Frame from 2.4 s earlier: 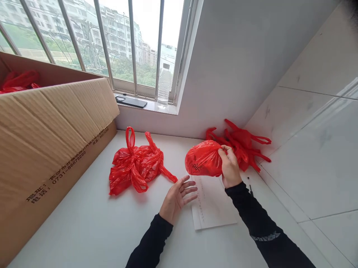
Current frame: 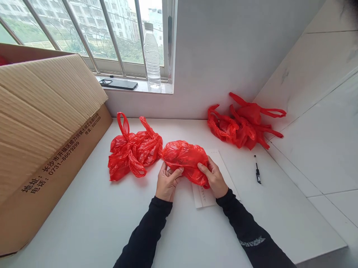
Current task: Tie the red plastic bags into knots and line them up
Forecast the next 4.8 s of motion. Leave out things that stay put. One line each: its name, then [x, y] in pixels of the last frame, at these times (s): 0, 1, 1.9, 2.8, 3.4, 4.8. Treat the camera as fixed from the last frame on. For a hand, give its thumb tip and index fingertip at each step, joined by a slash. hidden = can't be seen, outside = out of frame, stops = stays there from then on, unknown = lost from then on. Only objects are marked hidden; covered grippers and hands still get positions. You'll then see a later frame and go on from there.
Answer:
knotted red plastic bag: [186, 160] [185, 162] [185, 162] [189, 168] [190, 168] [190, 165]
left hand: [184, 167]/[175, 155] [184, 171]/[177, 156] [184, 169]/[177, 158] [180, 163]/[182, 160] [181, 164]/[182, 158] [192, 174]/[182, 159]
right hand: [200, 163]/[195, 158] [194, 169]/[193, 159] [197, 168]/[197, 155] [198, 164]/[195, 156] stops

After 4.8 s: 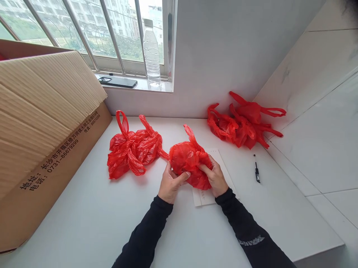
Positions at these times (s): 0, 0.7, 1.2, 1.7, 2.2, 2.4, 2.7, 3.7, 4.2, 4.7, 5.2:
knotted red plastic bag: [189, 163] [179, 158] [189, 157] [175, 164] [186, 176] [184, 171] [175, 157] [168, 144] [163, 139] [169, 132] [169, 132]
knotted red plastic bag: [221, 125] [221, 125] [221, 125] [221, 125] [221, 125] [221, 125] [221, 125] [221, 125] [221, 125] [221, 125] [209, 121]
knotted red plastic bag: [121, 154] [121, 154] [121, 154] [121, 154] [121, 154] [121, 154] [121, 154] [122, 152] [113, 147] [126, 131] [126, 131]
knotted red plastic bag: [148, 145] [148, 145] [148, 145] [148, 145] [148, 145] [148, 145] [148, 145] [148, 135] [141, 131] [148, 126] [148, 126]
left hand: [191, 172]/[182, 157] [181, 165]/[168, 151] [187, 165]/[178, 154] [161, 156]/[178, 151] [179, 161]/[192, 162] [181, 167]/[184, 161] [172, 147]/[173, 146] [169, 152]/[161, 138] [159, 147]/[148, 137] [152, 137]/[137, 129] [156, 135]/[150, 127]
right hand: [199, 162]/[198, 156] [193, 168]/[195, 152] [206, 161]/[204, 154] [190, 181]/[183, 171] [195, 164]/[195, 153] [196, 164]/[197, 152] [199, 160]/[198, 153] [200, 158]/[195, 156] [198, 160]/[193, 157] [209, 132]/[212, 124] [204, 132]/[205, 128]

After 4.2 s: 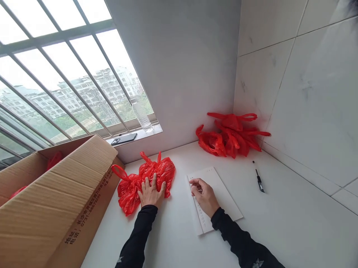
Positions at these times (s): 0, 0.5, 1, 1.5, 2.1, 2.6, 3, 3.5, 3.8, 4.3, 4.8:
knotted red plastic bag: [165, 174] [168, 166] stops
knotted red plastic bag: [210, 142] [210, 142] [200, 145] [165, 160] [159, 189] [169, 196] [173, 198] [177, 203] [177, 206] [177, 209] [176, 210]
knotted red plastic bag: [128, 193] [138, 175] stops
knotted red plastic bag: [147, 172] [155, 164] stops
left hand: [163, 182]/[154, 175] [157, 174]/[146, 171] [161, 171]/[156, 165] [163, 178]/[167, 172] [152, 195]/[156, 184] [166, 198]/[167, 187] [166, 200]/[170, 187] [173, 197]/[177, 191] [175, 199]/[178, 196] [178, 203]/[181, 198] [175, 203]/[176, 200]
right hand: [193, 187]/[189, 185] [203, 154]/[205, 146] [200, 156]/[200, 152] [173, 174]/[172, 170] [177, 191]/[180, 186] [177, 193]/[178, 196] [186, 188]/[183, 187] [186, 191]/[186, 191] [185, 194]/[185, 195] stops

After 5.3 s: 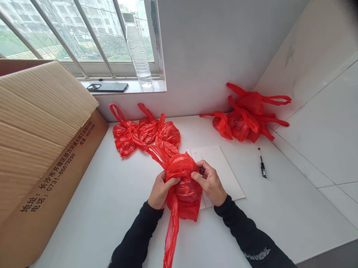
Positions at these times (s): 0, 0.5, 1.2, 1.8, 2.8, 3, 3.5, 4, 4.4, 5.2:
knotted red plastic bag: [183, 185] [183, 177] [179, 171] [174, 168] [178, 169] [177, 168] [177, 171] [170, 166] [179, 174] [181, 179]
left hand: [181, 176]/[180, 173] [184, 179]/[182, 167] [183, 179]/[178, 160] [174, 170]/[171, 160] [181, 178]/[176, 164] [177, 172]/[173, 160] [176, 171]/[175, 163] [170, 168]/[167, 157] [180, 178]/[178, 170] [181, 176]/[182, 176]
right hand: [192, 172]/[192, 171] [191, 173]/[190, 164] [194, 169]/[194, 159] [188, 178]/[188, 163] [189, 178]/[191, 163] [189, 176]/[191, 162] [193, 169]/[188, 166] stops

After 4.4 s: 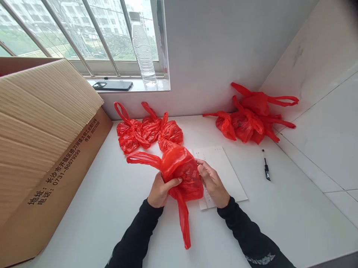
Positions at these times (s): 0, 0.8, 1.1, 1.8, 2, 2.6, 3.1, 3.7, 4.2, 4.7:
knotted red plastic bag: [181, 173] [183, 177] [187, 184] [185, 179] [183, 175] [178, 167] stops
left hand: [182, 176]/[180, 168] [183, 175]/[184, 174] [189, 180]/[188, 181] [184, 175]/[184, 172] [181, 174]/[181, 169] [176, 168]/[174, 161] [176, 168]/[174, 160] [174, 168]/[170, 159] [176, 168]/[170, 161] [179, 171]/[175, 160]
right hand: [198, 167]/[191, 163] [196, 169]/[192, 164] [197, 168]/[195, 170] [198, 167]/[193, 161] [192, 172]/[190, 164] [189, 176]/[192, 158] [189, 179]/[190, 163] [189, 176]/[190, 164] [190, 175]/[191, 176] [190, 176]/[189, 175]

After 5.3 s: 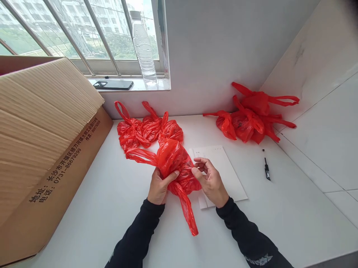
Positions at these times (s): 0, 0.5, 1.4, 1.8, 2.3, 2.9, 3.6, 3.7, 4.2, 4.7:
knotted red plastic bag: [177, 167] [178, 168] [175, 162] [176, 162] [175, 164] [180, 167] [184, 173] [184, 174] [187, 180] [188, 182]
left hand: [179, 171]/[173, 160] [181, 174]/[176, 162] [176, 170]/[168, 157] [177, 170]/[170, 157] [176, 171]/[170, 156] [181, 175]/[177, 162] [179, 169]/[182, 165] [179, 169]/[182, 166] [185, 176]/[186, 173] [183, 174]/[187, 172]
right hand: [193, 170]/[193, 165] [191, 172]/[191, 173] [189, 175]/[188, 167] [187, 176]/[189, 175] [195, 168]/[193, 178] [194, 168]/[193, 170] [193, 169]/[197, 172] [193, 169]/[197, 173] [194, 168]/[195, 169] [197, 166]/[193, 167]

